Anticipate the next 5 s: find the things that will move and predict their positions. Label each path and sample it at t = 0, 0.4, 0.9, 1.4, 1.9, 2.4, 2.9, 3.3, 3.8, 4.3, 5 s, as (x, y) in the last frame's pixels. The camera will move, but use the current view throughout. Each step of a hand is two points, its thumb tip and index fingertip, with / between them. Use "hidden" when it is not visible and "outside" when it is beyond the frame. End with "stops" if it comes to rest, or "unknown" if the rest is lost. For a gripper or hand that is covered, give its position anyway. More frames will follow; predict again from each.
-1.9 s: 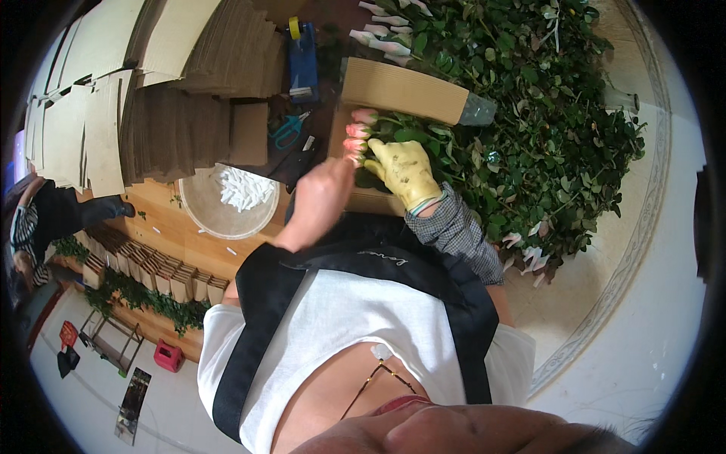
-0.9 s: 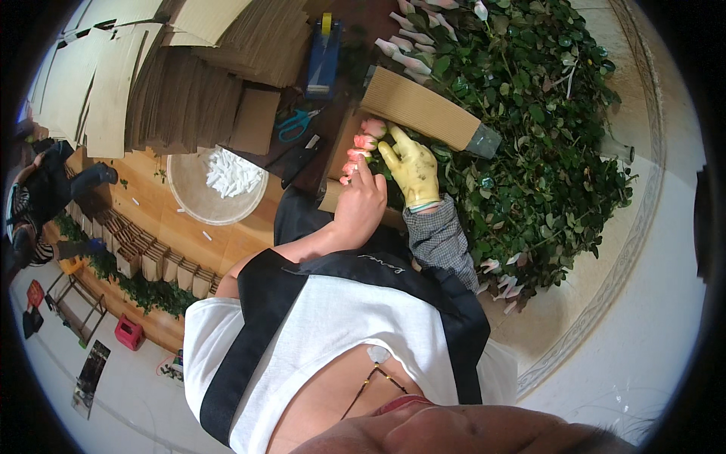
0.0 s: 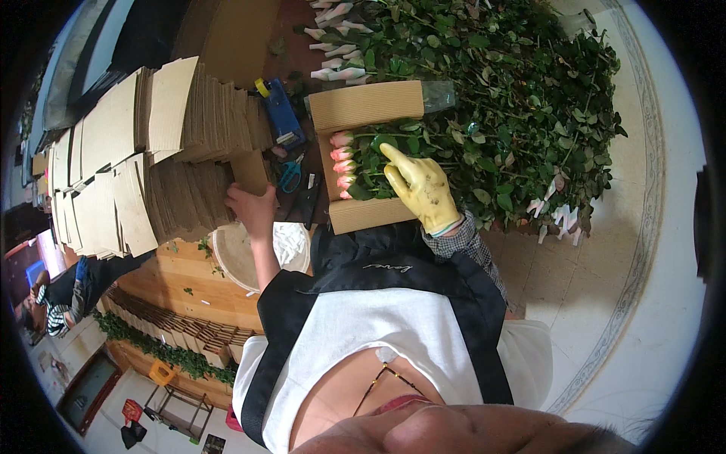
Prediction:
small brown cardboard divider: (250, 173) (331, 182) (349, 165) (350, 166) (351, 162) (350, 141) hidden hidden hidden hidden hidden
black plier stapler: (306, 197) (306, 197) (306, 197) (306, 197) (306, 197) (306, 197) (306, 197) (306, 197) (306, 197) (293, 189) (314, 213)
left hand: (264, 183)/(233, 183) (319, 178)/(310, 169) (361, 192)/(358, 146) (358, 191)/(353, 148) (355, 181)/(352, 151) (349, 190)/(351, 155) (350, 178)/(327, 144) (349, 183)/(340, 170) (322, 208)/(300, 186) (317, 215)/(308, 190) (318, 229)/(305, 204)
right hand: (391, 169)/(387, 147) (358, 185)/(351, 167) (355, 158)/(359, 152) (403, 226)/(396, 207) (368, 197)/(374, 189) (356, 94)/(354, 64) (382, 173)/(380, 166) (371, 170)/(357, 143) (368, 178)/(353, 164) stops

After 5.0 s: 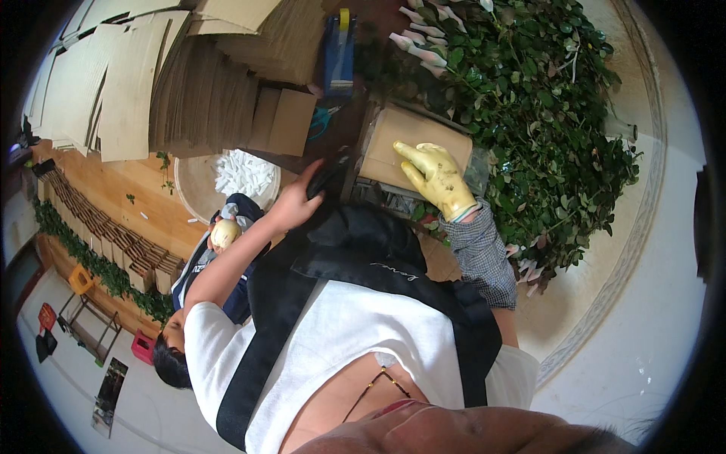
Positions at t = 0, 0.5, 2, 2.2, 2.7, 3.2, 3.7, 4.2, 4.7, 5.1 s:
black plier stapler: (329, 176) (332, 185) (348, 122) (353, 121) (485, 198) (458, 198) (462, 203) (539, 228) (335, 159) (342, 146)
left hand: (321, 192)/(318, 160) (310, 183)/(326, 159) (359, 118)/(356, 131) (353, 127)/(348, 138) (418, 218)/(447, 180) (402, 169)/(413, 163) (422, 178)/(431, 170) (481, 166)/(479, 158) (341, 178)/(316, 152) (341, 159)/(325, 136)
right hand: (408, 164)/(402, 146) (412, 166)/(404, 147) (407, 165)/(401, 146) (406, 168)/(403, 147) (450, 213)/(444, 205) (437, 217)/(438, 219) (439, 216)/(433, 213) (504, 228)/(489, 207) (387, 202)/(377, 162) (351, 36)/(364, 36)

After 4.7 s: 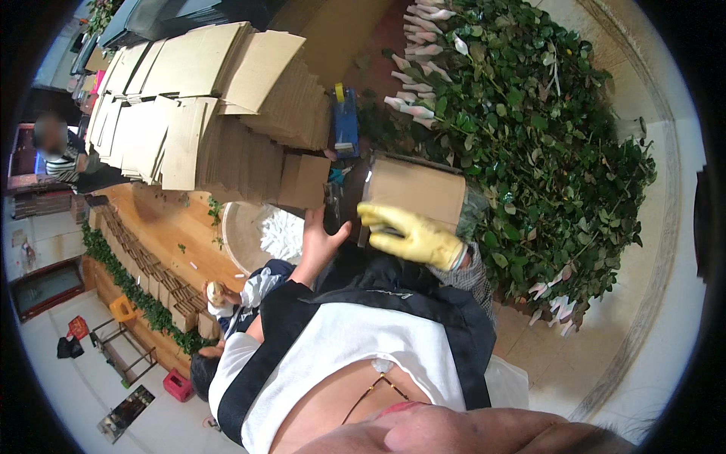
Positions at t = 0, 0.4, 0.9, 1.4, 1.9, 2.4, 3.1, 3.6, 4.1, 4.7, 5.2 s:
black plier stapler: (334, 204) (347, 199) stops
strip of clear tape: hidden hidden hidden hidden hidden hidden (345, 202) (366, 201) (454, 217) hidden hidden
left hand: (351, 226)/(330, 206) (359, 214)/(344, 195) (336, 211)/(327, 196) (330, 206)/(327, 194) (324, 204)/(322, 195) (326, 199)/(328, 193) (349, 162)/(356, 167) (361, 149)/(373, 153) (459, 189)/(482, 163) (444, 219)/(457, 204) (351, 194)/(348, 188)
right hand: (375, 236)/(366, 205) (349, 106)/(363, 104) (346, 156)/(344, 162) (387, 170)/(385, 181) (413, 223)/(426, 216) (378, 188)/(384, 173) (343, 224)/(337, 230) (380, 246)/(374, 249) (455, 247)/(446, 247) (424, 228)/(419, 227) (429, 233)/(434, 226)

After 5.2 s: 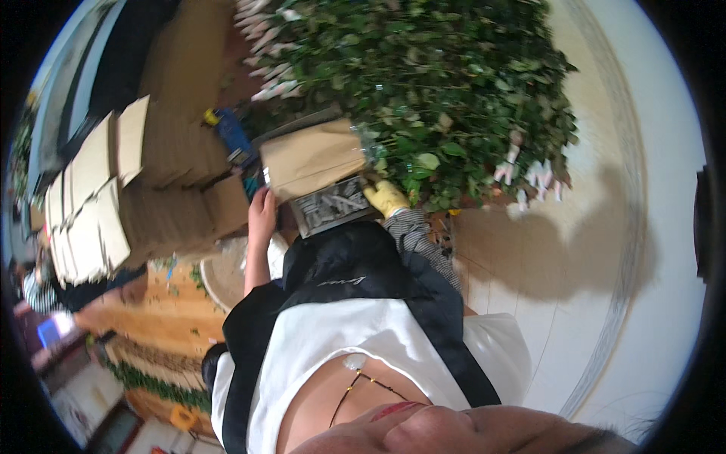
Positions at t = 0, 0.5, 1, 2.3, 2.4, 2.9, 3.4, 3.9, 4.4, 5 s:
pink rose bunch in brown corrugated wrapper: (315, 159) (350, 139) (405, 181) (343, 199) (329, 247) (384, 419) (350, 418) (276, 379) (294, 393) (304, 386)
left hand: (267, 190)/(265, 187) (339, 185)/(337, 181) (336, 197)/(315, 116) (319, 354)/(310, 344) (345, 374)/(326, 368) (404, 412)/(386, 412) (371, 421)/(362, 414) (347, 404)/(349, 404) (348, 386)/(352, 387) (341, 388)/(343, 388)
right hand: (364, 183)/(368, 175) (432, 167)/(399, 155) (532, 232)/(525, 135) (374, 142)/(355, 137) (350, 183)/(330, 177) (318, 419)/(308, 410) (310, 412)/(307, 402) (242, 386)/(236, 376) (281, 397)/(276, 391) (295, 369)/(293, 365)

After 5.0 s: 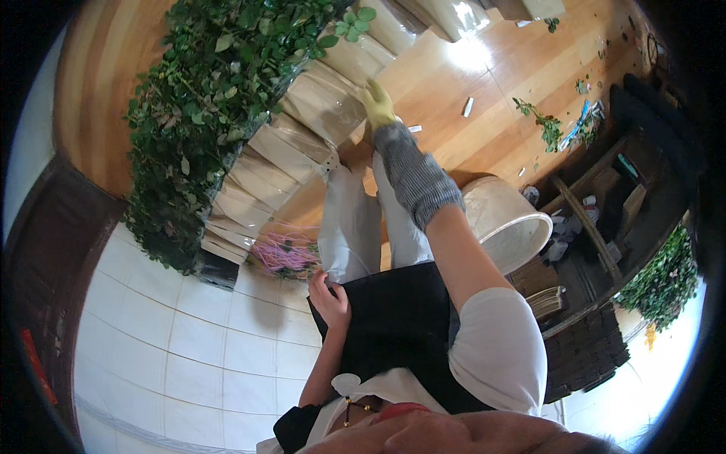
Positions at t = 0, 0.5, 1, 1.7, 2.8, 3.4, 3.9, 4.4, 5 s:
small white bud sleeve: (414, 128) (407, 128) (453, 167) (508, 225) hidden hidden hidden hidden hidden
small white bud sleeve: (467, 107) (467, 107) (469, 104) (526, 240) hidden hidden hidden hidden hidden
left hand: (336, 285)/(326, 275) (338, 263)/(333, 249) (336, 247)/(332, 233) (352, 262)/(350, 246) outside outside outside (462, 433)/(460, 431) (510, 425)/(511, 422)
right hand: (363, 91)/(367, 82) (407, 135)/(408, 138) (458, 105)/(462, 110) (503, 223)/(512, 227) (429, 183)/(427, 163) (314, 239)/(303, 224) (300, 316)/(296, 310) (410, 369)/(408, 366) (475, 387)/(478, 387)

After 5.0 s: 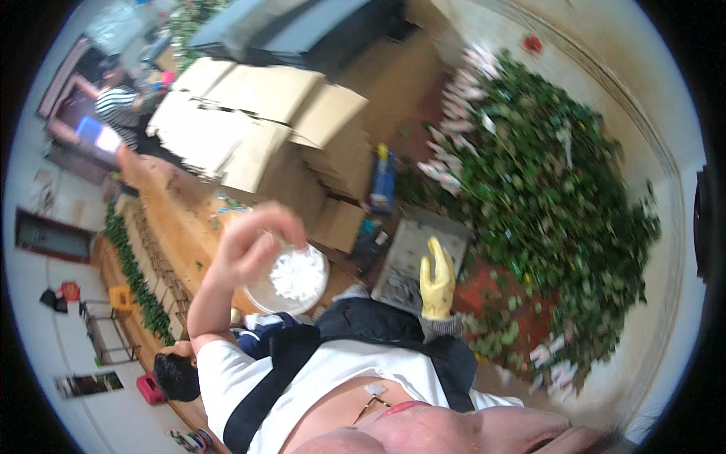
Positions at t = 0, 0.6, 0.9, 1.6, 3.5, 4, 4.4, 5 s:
dark gray corrugated wrapper with clear film: hidden (258, 6) (260, 3) (428, 27) (421, 257) (428, 257) (439, 246) (431, 257)
left hand: (285, 233)/(296, 224) (211, 48)/(218, 33) (203, 31)/(207, 30) (479, 156)/(515, 148) (420, 267)/(427, 263) (417, 268)/(429, 246) (415, 272)/(429, 242) (365, 241)/(362, 220)
right hand: (430, 258)/(437, 242) (429, 264)/(434, 248) (429, 260)/(434, 245) (539, 87)/(550, 83) (422, 249)/(421, 242) (426, 230)/(432, 222) (422, 296)/(424, 276) (430, 275)/(436, 240)

